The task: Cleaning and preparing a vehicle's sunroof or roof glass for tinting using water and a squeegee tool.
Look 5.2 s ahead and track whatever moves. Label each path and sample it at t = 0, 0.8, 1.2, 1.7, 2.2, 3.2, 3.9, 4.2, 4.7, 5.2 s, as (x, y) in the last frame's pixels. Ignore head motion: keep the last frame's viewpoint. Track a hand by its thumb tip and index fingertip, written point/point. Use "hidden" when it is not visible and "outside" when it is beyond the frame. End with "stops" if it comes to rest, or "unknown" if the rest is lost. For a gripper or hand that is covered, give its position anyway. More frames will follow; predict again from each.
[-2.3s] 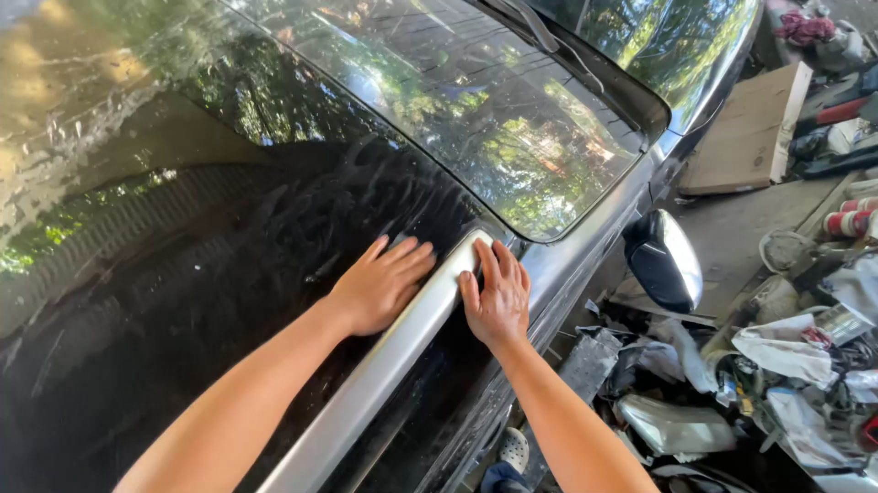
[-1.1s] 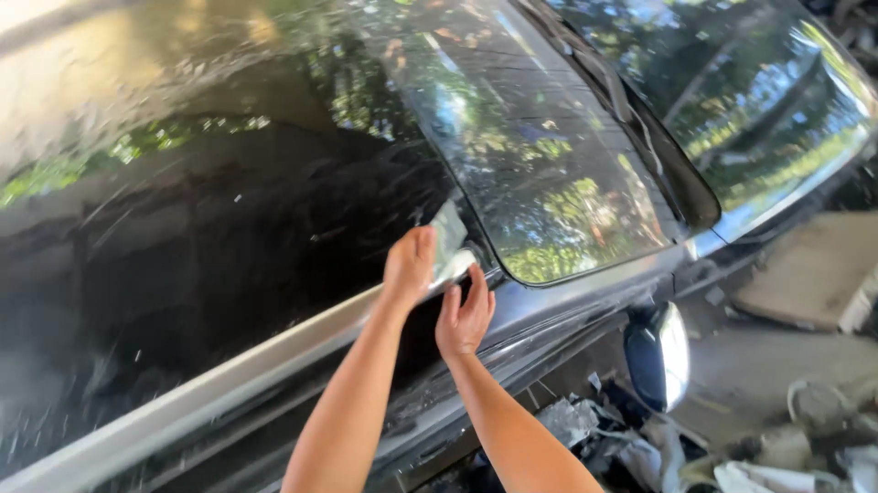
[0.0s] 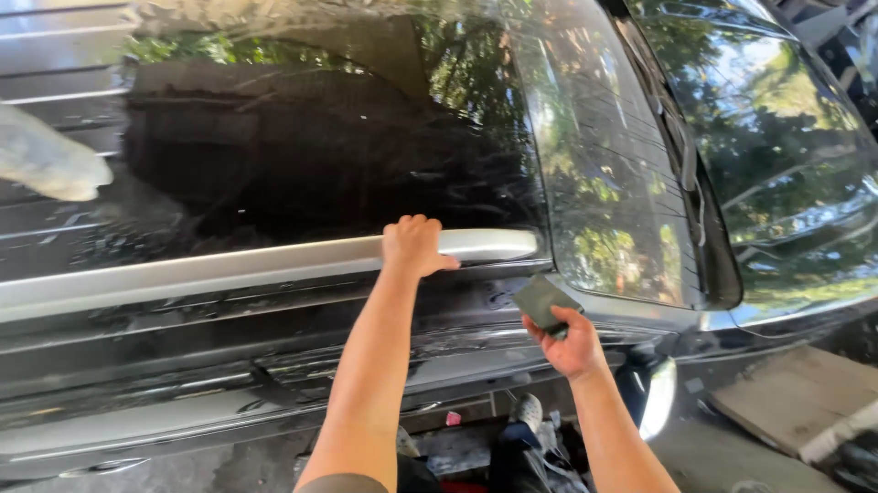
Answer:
folded gray-green sandpaper piece: (546, 303) (508, 223) (538, 173) (504, 156) (500, 148) (458, 212) (488, 222) (479, 225) (496, 223) (505, 216)
left hand: (458, 263)/(438, 226) (428, 265)/(395, 243) (421, 268)/(388, 245) (420, 269)/(389, 244) (418, 268)/(386, 247) (418, 268)/(383, 245) (417, 271)/(384, 245) (415, 272)/(380, 247) (418, 272)/(385, 249) (421, 272)/(386, 254)
right hand: (557, 307)/(540, 294) (513, 228)/(510, 215) (531, 173)/(534, 160) (500, 179)/(506, 154) (499, 168)/(503, 144) (476, 232)/(461, 212) (508, 236)/(490, 225) (502, 236)/(483, 227) (505, 250)/(498, 223) (510, 242)/(506, 211)

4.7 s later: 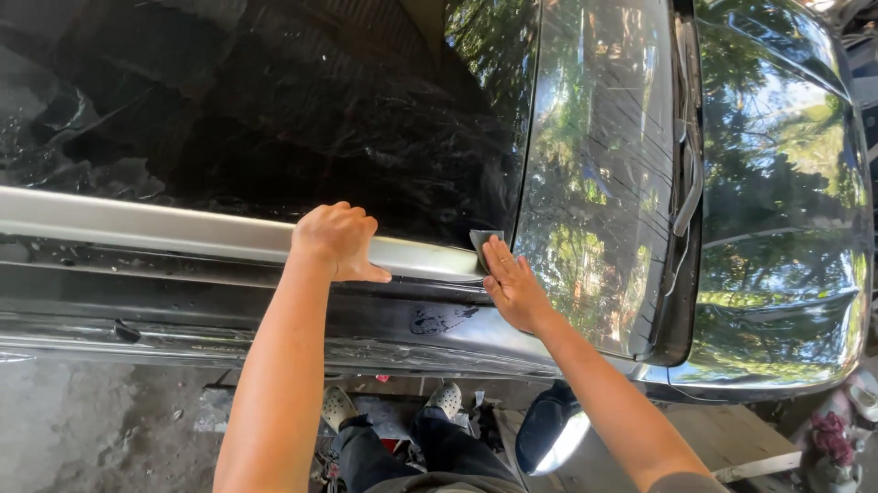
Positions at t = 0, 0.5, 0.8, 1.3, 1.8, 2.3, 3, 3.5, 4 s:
folded gray-green sandpaper piece: (484, 245) (496, 239) (516, 174) (510, 181) (481, 165) (462, 165) (460, 216) (484, 211) (498, 222)
right hand: (485, 278)/(486, 244) (492, 269)/(499, 234) (506, 202)/(518, 173) (503, 211)/(513, 180) (480, 201)/(484, 164) (465, 203)/(466, 167) (472, 244)/(466, 221) (491, 244)/(488, 208) (498, 254)/(502, 219)

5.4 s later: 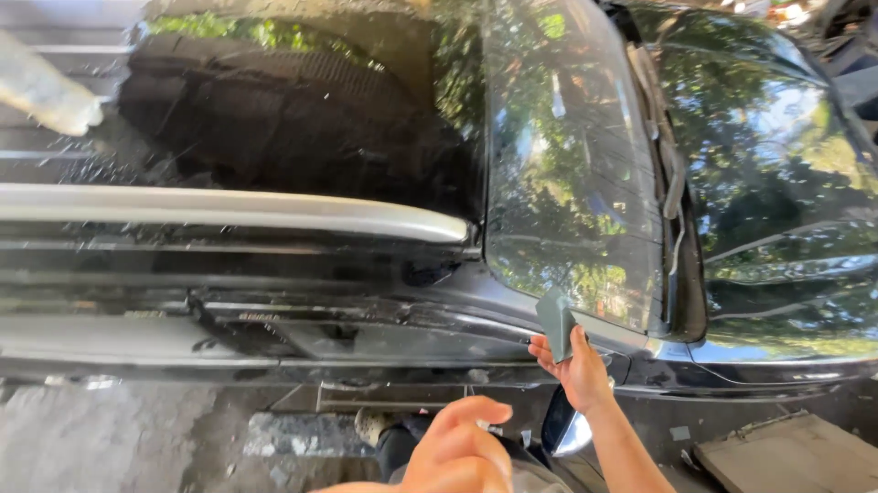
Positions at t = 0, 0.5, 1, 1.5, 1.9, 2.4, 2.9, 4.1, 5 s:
folded gray-green sandpaper piece: (556, 323) (543, 312) (490, 294) (414, 159) (318, 177) (325, 183) (260, 184) hidden (263, 199)
left hand: outside outside (366, 298)/(363, 296) (192, 184)/(135, 228) (192, 190)/(137, 233) (154, 198)/(85, 234) (142, 202)/(70, 238) (133, 202)/(69, 241) (125, 203)/(58, 244)
right hand: (579, 328)/(546, 330) (575, 309)/(549, 307) (507, 298)/(502, 286) (420, 176)/(422, 160) (353, 197)/(312, 184) (358, 213)/(320, 193) (299, 213)/(258, 194) (254, 220)/(205, 199) (313, 227)/(276, 226)

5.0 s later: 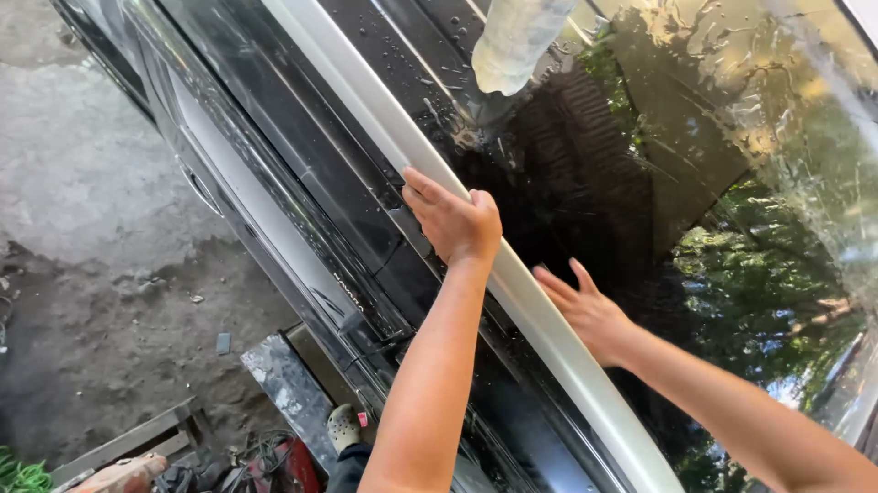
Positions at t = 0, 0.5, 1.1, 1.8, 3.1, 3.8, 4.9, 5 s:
folded gray-green sandpaper piece: (539, 271) (566, 303) (513, 239) (544, 263) (549, 247) (654, 340) (676, 372) (682, 372)
left hand: (471, 190)/(399, 172) (471, 193)/(399, 174) (462, 196)/(392, 175) (468, 196)/(397, 178) (471, 186)/(400, 168) (493, 284)/(471, 247) (482, 274)/(455, 223) (480, 273)/(452, 224)
right hand: (555, 339)/(523, 298) (571, 371)/(541, 326) (520, 296)/(508, 246) (546, 320)/(534, 270) (545, 288)/(539, 248) (649, 365)/(661, 342) (683, 384)/(687, 382) (675, 384)/(688, 381)

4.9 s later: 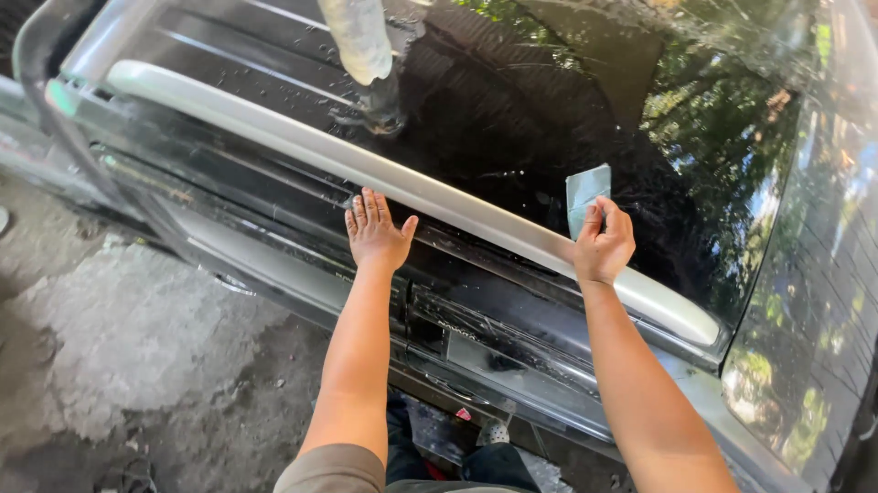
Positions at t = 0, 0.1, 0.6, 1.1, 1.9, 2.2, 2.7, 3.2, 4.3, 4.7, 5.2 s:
folded gray-green sandpaper piece: (589, 197) (597, 195) (591, 214) (597, 227) (569, 232) (412, 159) (487, 201) (566, 235) (405, 90) (432, 89) (508, 195)
left hand: (413, 215)/(374, 190) (413, 215)/(373, 192) (486, 282)/(483, 241) (384, 170)/(349, 143) (378, 170)/(342, 142) (371, 167)/(340, 140) (369, 166)/(340, 141) (371, 164)/(342, 141) (361, 162)/(336, 143) (363, 165)/(340, 147) (369, 161)/(344, 141)
right hand: (598, 203)/(601, 199) (596, 207)/(606, 199) (593, 227)/(602, 204) (611, 230)/(623, 235) (558, 269)/(544, 230) (410, 201)/(398, 166) (498, 239)/(466, 211) (566, 270)/(541, 234) (381, 125)/(389, 85) (419, 114)/(420, 84) (510, 192)/(505, 214)

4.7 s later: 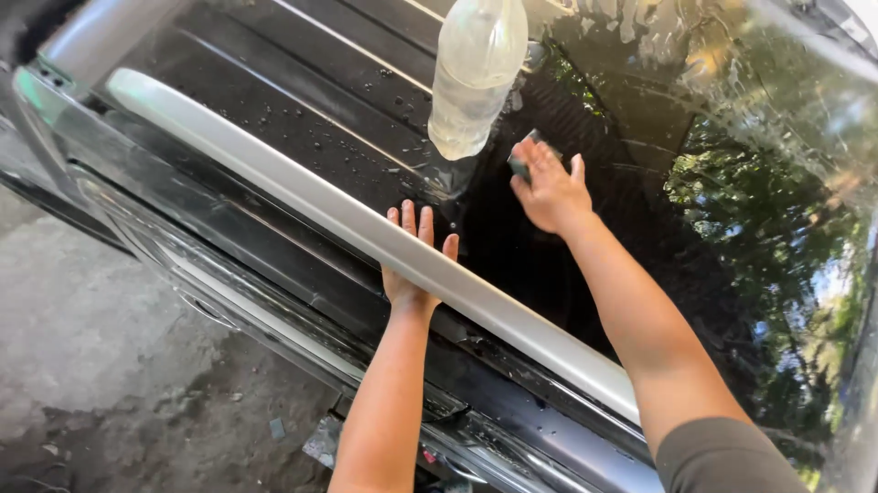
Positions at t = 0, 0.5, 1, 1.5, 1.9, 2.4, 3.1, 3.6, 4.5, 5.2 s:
folded gray-green sandpaper piece: (532, 155) (602, 281) (605, 350) (568, 213) (540, 232) (662, 288) (657, 310) (722, 325) (607, 277) (629, 238)
left hand: (451, 236)/(423, 209) (456, 231)/(426, 202) (534, 358)/(508, 318) (552, 237)/(553, 223) (493, 246)/(545, 248) (620, 315)/(661, 305) (610, 323)/(647, 333) (686, 349)/(715, 351) (567, 298)/(607, 295) (589, 278)/(630, 250)
right hand: (514, 182)/(517, 146) (611, 282)/(591, 298) (644, 367)/(634, 348) (716, 336)/(696, 355) (719, 326)/(705, 340) (734, 336)/(725, 341) (757, 367)/(732, 382) (758, 363)/(735, 381) (763, 361)/(741, 380) (768, 356)/(748, 385)

